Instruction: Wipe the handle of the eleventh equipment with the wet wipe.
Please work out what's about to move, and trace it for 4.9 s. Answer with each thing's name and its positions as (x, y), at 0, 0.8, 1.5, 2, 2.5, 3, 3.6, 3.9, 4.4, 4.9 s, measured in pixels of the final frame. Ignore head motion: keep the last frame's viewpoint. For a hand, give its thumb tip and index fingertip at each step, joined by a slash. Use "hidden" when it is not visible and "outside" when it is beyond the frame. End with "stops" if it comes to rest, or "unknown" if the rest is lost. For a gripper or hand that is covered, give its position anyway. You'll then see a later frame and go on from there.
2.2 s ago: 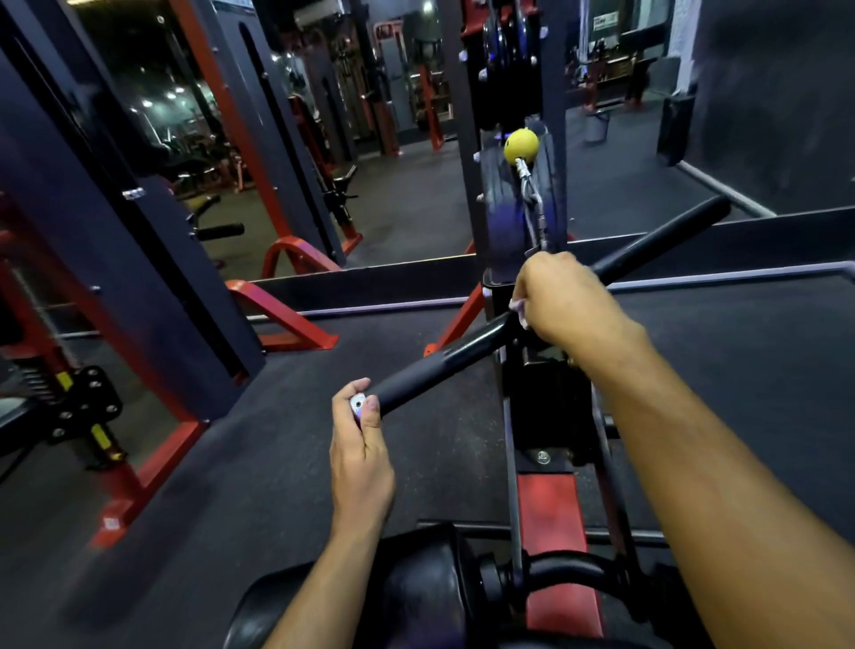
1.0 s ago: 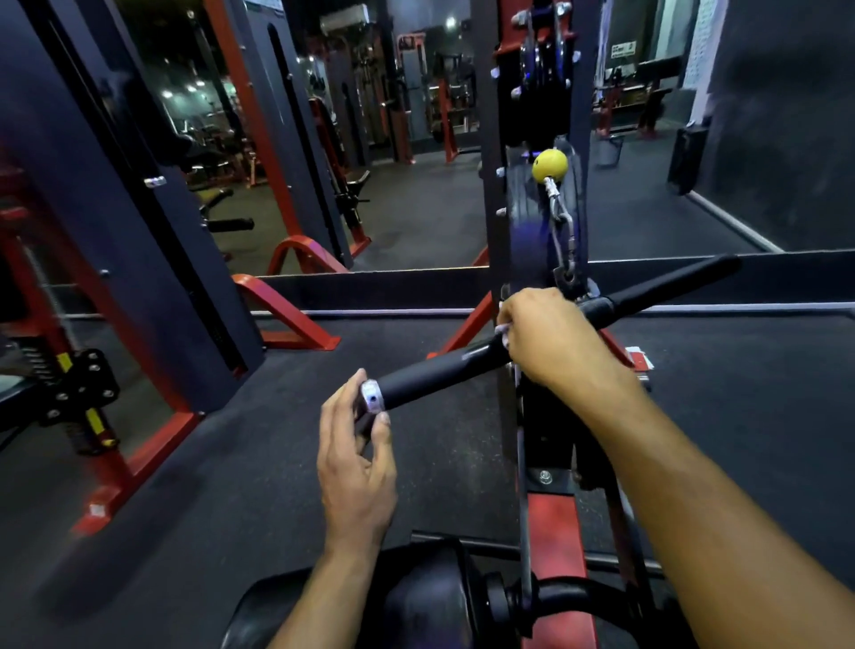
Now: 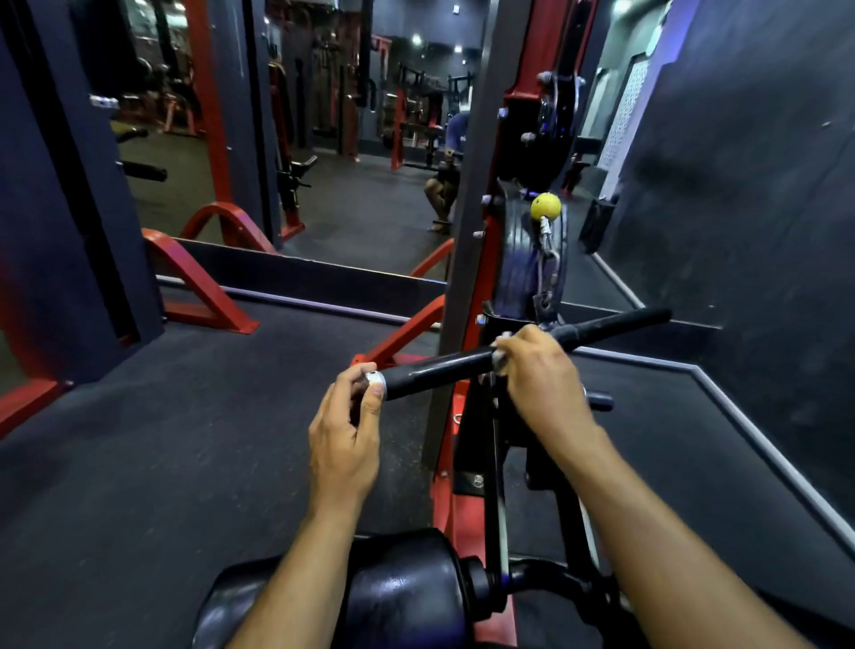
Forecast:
black straight cable bar handle: (545, 344) (535, 346) (536, 346) (527, 347) (530, 346) (541, 344) (534, 348) (538, 345) stops
crumpled white wet wipe: (500, 356) (443, 369) (435, 363) (418, 358) (416, 360) (444, 360) (466, 382) (456, 371) (436, 350) hidden
left hand: (374, 381)/(376, 370) (365, 376)/(369, 397) (355, 377)/(371, 383) (367, 375)/(369, 364) (377, 381)/(369, 364) (379, 385)/(369, 363) (379, 379)/(370, 357) (379, 378)/(369, 354) (367, 383)/(357, 358) (330, 377)/(323, 355)
right hand: (502, 360)/(493, 355) (451, 383)/(440, 372) (433, 376)/(424, 369) (432, 358)/(411, 364) (420, 352)/(411, 364) (457, 360)/(447, 368) (454, 388)/(464, 373) (397, 390)/(400, 369) (449, 354)/(429, 338) (369, 357)/(337, 345)

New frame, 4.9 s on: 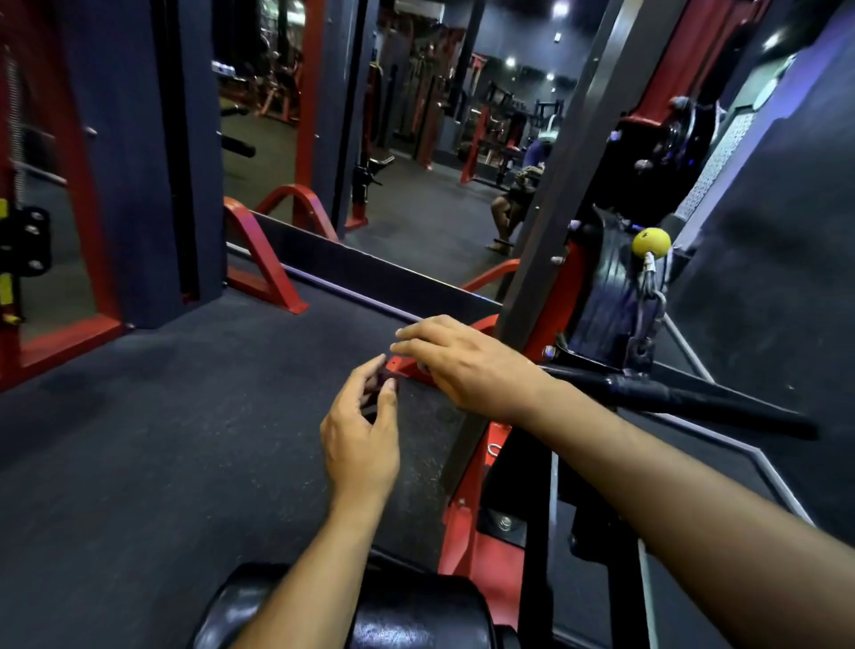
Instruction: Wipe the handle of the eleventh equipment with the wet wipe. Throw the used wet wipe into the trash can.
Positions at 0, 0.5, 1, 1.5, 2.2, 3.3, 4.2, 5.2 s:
black straight cable bar handle: (628, 391) (633, 389) (635, 391) (625, 377) (642, 297) (634, 238) (603, 227) (823, 184)
crumpled white wet wipe: hidden hidden hidden hidden (636, 379) (568, 354) (547, 340) hidden
left hand: (386, 380)/(384, 355) (379, 375)/(379, 361) (432, 393)/(415, 346) (449, 361)/(427, 330) (453, 333)/(451, 309) (458, 322)/(455, 317) (440, 318)/(458, 302) unknown
right hand: (430, 367)/(399, 346) (410, 341)/(393, 353) (436, 338)/(442, 346) (560, 370)/(537, 350) (616, 382)/(620, 381) (562, 359)/(566, 354) (546, 350)/(555, 343) unknown

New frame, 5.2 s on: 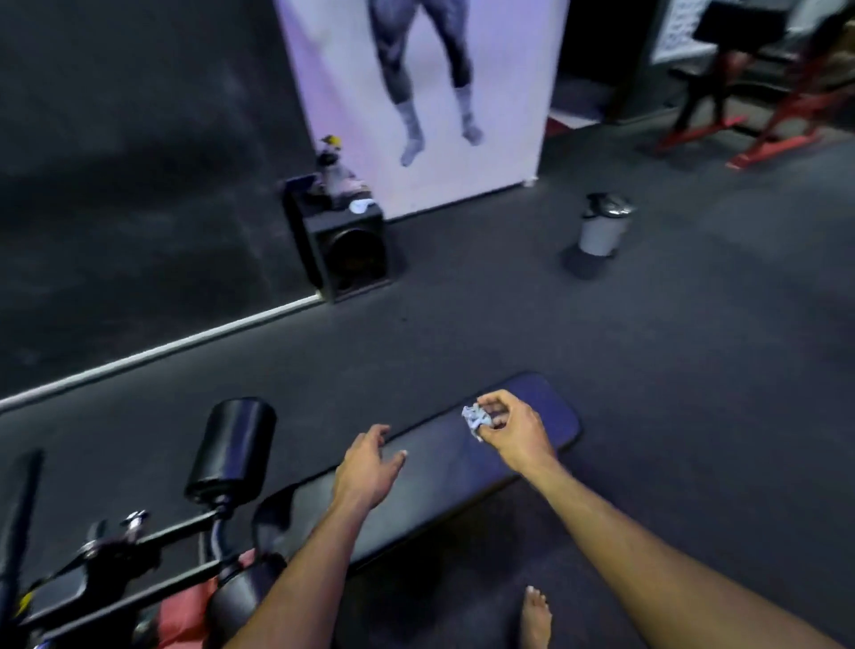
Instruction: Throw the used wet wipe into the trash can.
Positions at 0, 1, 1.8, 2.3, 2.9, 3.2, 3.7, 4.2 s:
crumpled white wet wipe: (476, 418) (770, 292) (803, 193) (741, 157) (703, 129) (685, 129) (663, 157) (636, 178)
left hand: (413, 452)/(398, 429) (691, 292)/(678, 286) (730, 194)/(718, 192) (693, 166)/(683, 168) (668, 135)/(659, 138) (654, 132)/(645, 135) (651, 157)/(642, 161) (630, 178)/(621, 182)
right hand: (486, 431)/(487, 413) (771, 294)/(774, 286) (798, 195)/(801, 188) (740, 159)/(740, 155) (702, 131)/(703, 130) (683, 129)/(684, 130) (662, 157)/(665, 157) (637, 179)/(638, 178)

